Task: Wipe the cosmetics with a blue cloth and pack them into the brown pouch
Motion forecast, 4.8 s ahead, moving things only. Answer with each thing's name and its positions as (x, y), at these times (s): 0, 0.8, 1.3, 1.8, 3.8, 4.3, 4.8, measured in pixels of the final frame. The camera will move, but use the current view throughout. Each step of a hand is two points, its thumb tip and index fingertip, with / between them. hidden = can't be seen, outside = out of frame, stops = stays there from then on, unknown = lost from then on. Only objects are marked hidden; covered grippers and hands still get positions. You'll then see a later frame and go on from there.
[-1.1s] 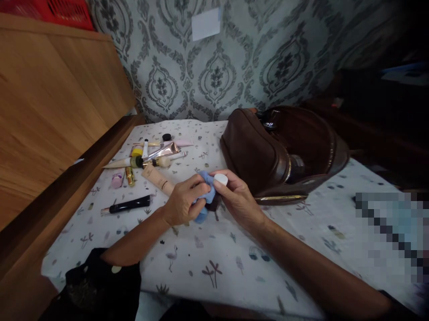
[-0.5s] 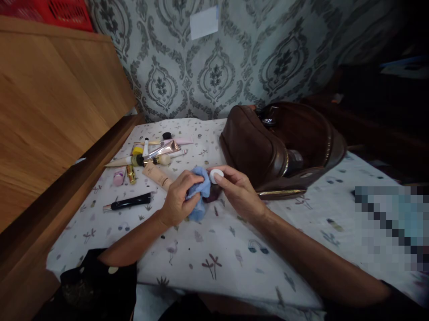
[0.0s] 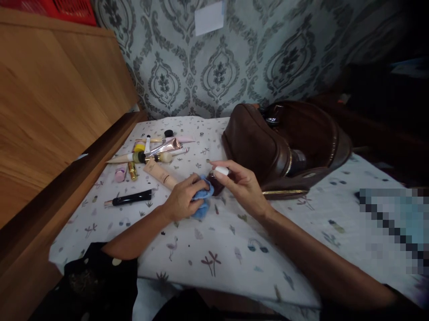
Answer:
blue cloth: (204, 196) (207, 191) (208, 189) (206, 186) hidden (193, 181) (186, 188)
dark brown bottle with white cap: (217, 181) (217, 186) (220, 180) (219, 182) (209, 180) (205, 197) (206, 196)
right hand: (215, 172)/(211, 165) (216, 171)/(213, 168) (216, 174)/(214, 171) (215, 175)/(214, 171) (229, 175)/(222, 172) (217, 187)/(206, 180) (212, 188)/(206, 182)

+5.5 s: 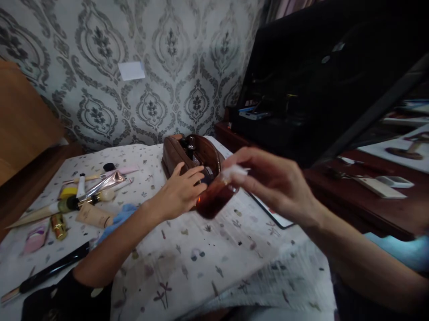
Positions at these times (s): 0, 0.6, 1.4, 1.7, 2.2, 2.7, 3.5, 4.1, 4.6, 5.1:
dark brown bottle with white cap: (219, 193) (209, 161) (211, 171) (212, 172) (213, 172) (211, 177) (208, 178) (210, 176) stops
brown leather pouch: (192, 162) (191, 164) (191, 166) (192, 166) (193, 165) (192, 165) (190, 166) (195, 170) stops
left hand: (202, 192)/(208, 186) (202, 194)/(208, 191) (198, 198)/(196, 194) (198, 197)/(195, 194) (199, 191)/(199, 193) unknown
right hand: (226, 174)/(221, 172) (206, 149)/(204, 149) (206, 159)/(206, 161) (208, 160)/(208, 163) (208, 160)/(207, 166) (205, 166)/(205, 172) (209, 175)/(208, 177) (213, 174)/(211, 174) (214, 176)/(210, 167) (217, 177)/(212, 174)

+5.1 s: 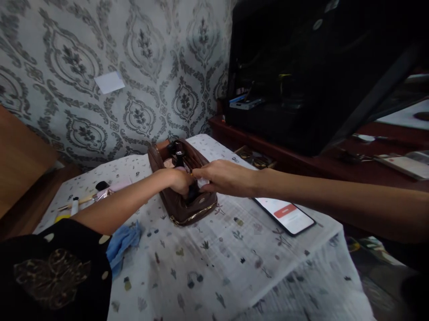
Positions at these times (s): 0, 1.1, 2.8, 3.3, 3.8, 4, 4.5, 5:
left hand: (186, 201)/(190, 192) (171, 178)/(172, 181) (202, 183)/(206, 183) (192, 167)/(195, 165) (155, 192)/(164, 186) (173, 205)/(174, 183) (197, 211)/(185, 201) (196, 211)/(187, 199)
right hand: (205, 189)/(200, 185) (179, 250)/(175, 251) (163, 263)/(163, 264) (164, 263)/(163, 264) (194, 189)/(184, 187) (198, 177)/(195, 178) (198, 178)/(196, 183) (199, 175)/(197, 185)

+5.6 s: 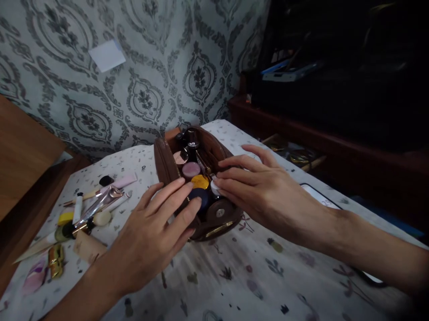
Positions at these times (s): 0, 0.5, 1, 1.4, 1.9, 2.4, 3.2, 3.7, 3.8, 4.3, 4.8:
blue cloth: (120, 258) (120, 258) (98, 270) (109, 258) (100, 244) (131, 266) (124, 268) (120, 276) (116, 271) (87, 260) (79, 263)
small round cream jar: (102, 218) (102, 218) (102, 218) (114, 222) (131, 227) (150, 232) (147, 235) (148, 232) (149, 230) (150, 231) (149, 227)
left hand: (187, 222)/(199, 201) (178, 263)/(193, 243) (138, 250)/(139, 246) (106, 223)/(113, 217) (99, 225)/(104, 216) (135, 234)/(140, 235) (123, 235)/(132, 222) (116, 240)/(128, 225) (104, 235)/(118, 220) (83, 231)/(84, 225) (86, 232)/(93, 222)
right hand: (223, 185)/(213, 193) (214, 219)/(197, 219) (160, 279)/(152, 287) (131, 251)/(131, 246) (142, 252)/(134, 253) (139, 253)/(135, 226) (139, 256)/(133, 237) (138, 253)/(142, 237) (139, 249)/(144, 235) (147, 246)/(140, 236) (152, 242)/(145, 234)

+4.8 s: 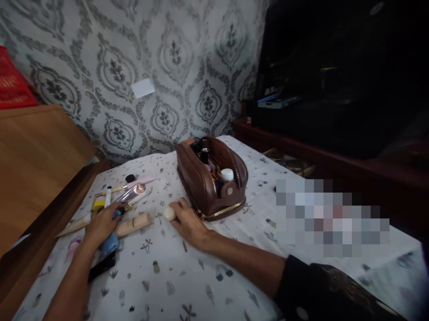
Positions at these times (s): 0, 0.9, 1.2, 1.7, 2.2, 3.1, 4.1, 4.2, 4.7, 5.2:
blue cloth: (109, 240) (116, 237) (120, 237) (122, 235) (122, 233) (122, 236) (129, 206) (131, 205) (132, 206) (137, 195)
left hand: (119, 213)/(122, 207) (137, 209)/(138, 204) (144, 210)/(144, 204) (145, 209)/(144, 203) (144, 207)/(141, 203) (137, 205)/(139, 206) (129, 186)/(129, 182) (134, 185)/(131, 181) (138, 188)/(133, 183) (143, 194)/(139, 189)
right hand: (174, 221)/(169, 214) (176, 219)/(169, 211) (176, 219)/(170, 211) (176, 221)/(169, 210) (178, 219)/(168, 208) stops

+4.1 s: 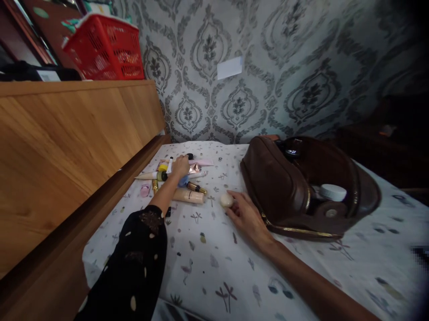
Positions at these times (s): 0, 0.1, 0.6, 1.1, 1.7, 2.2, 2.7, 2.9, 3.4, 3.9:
blue cloth: (183, 179) (184, 179) (185, 180) (194, 172) (182, 222) (184, 221) (186, 206) (199, 202) (195, 199) (186, 189)
small round cream jar: (226, 200) (225, 200) (226, 199) (226, 200) (221, 191) stops
pale pink tube: (202, 163) (202, 163) (201, 161) (205, 167) (207, 182) (212, 200) (210, 206) (213, 208) (213, 210) (214, 205)
left hand: (189, 163)/(189, 159) (193, 163)/(190, 159) (195, 167)/(190, 161) (199, 174)/(196, 168) (198, 194)/(195, 190) (201, 204)/(203, 195) (183, 197)/(188, 196) (196, 203)/(199, 193) (201, 214)/(201, 192) (189, 202)/(182, 173)
right hand: (228, 208)/(224, 193) (228, 207)/(224, 193) (228, 207)/(224, 193) (228, 208)/(223, 193) (227, 207)/(223, 193) (223, 203)/(224, 193) (218, 214)/(215, 202) (218, 215)/(215, 204) (219, 217)/(214, 206) (220, 214)/(222, 207)

